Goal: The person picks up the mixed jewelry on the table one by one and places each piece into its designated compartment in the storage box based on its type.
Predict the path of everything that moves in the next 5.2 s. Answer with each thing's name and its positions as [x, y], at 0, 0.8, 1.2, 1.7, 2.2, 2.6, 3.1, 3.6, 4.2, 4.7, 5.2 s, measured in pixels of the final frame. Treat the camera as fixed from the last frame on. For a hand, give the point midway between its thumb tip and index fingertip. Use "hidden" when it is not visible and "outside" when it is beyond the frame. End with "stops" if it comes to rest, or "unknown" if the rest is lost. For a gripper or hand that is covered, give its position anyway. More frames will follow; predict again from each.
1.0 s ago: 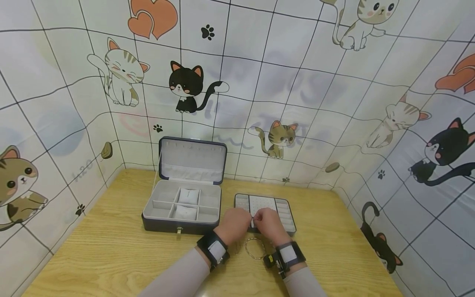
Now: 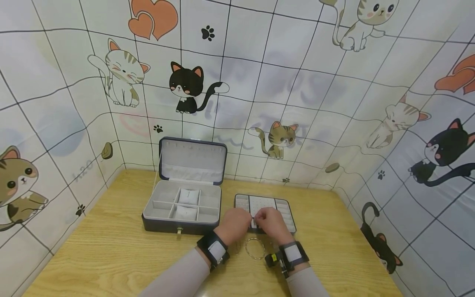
right hand: [259, 220] [267, 213] [271, 211] [277, 217] [278, 228] [278, 238] [276, 243] [274, 243] [275, 244] [278, 244] [281, 242]

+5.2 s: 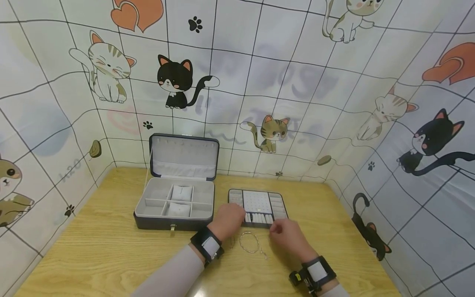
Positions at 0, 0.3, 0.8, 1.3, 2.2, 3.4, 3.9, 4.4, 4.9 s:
small silver earring: [269, 233] [269, 231] [268, 229] [270, 221] [276, 207] [272, 210] [272, 210] [268, 210] [265, 210]
right hand: [274, 235] [274, 232] [271, 228] [274, 218] [280, 201] [277, 206] [276, 207] [272, 208] [270, 208]

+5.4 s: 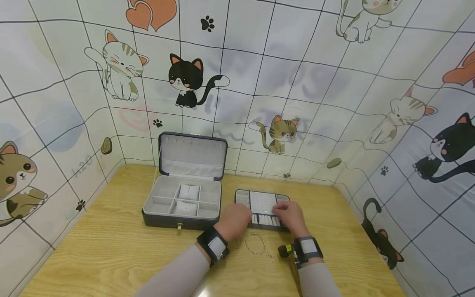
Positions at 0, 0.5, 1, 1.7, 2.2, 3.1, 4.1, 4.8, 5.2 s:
right hand: [276, 210] [276, 211] [275, 211] [275, 211] [275, 211] [276, 211] [278, 215] [279, 224] [277, 238]

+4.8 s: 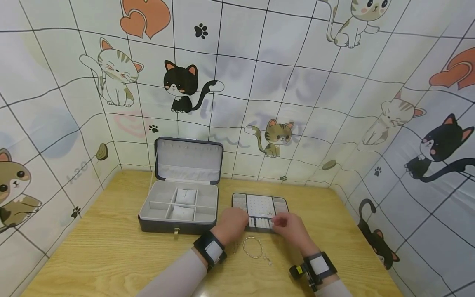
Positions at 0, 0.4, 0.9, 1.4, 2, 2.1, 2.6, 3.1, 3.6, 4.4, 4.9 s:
small pearl earring: [268, 260] [268, 260] [268, 260] [263, 258] [263, 258] [263, 258] [267, 254] [271, 245] [275, 231] [281, 215] [279, 212]
right hand: [276, 226] [274, 241] [268, 256] [266, 260] [267, 260] [268, 259] [272, 255] [275, 245] [281, 228] [285, 213] [283, 207]

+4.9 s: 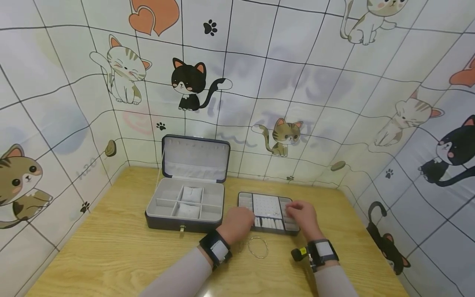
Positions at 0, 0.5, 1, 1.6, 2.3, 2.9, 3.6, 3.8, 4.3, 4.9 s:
small pearl earring: [286, 212] [282, 209] [281, 209] [277, 209] [273, 209] stops
right hand: [290, 207] [286, 203] [284, 208] [280, 210] [277, 211] stops

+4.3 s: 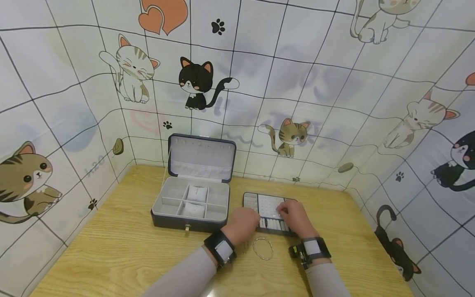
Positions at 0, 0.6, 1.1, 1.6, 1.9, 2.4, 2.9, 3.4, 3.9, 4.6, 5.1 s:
right hand: [281, 211] [281, 212] [281, 211] [282, 210] [283, 210] [285, 208] [287, 213] [282, 227] [272, 241] stops

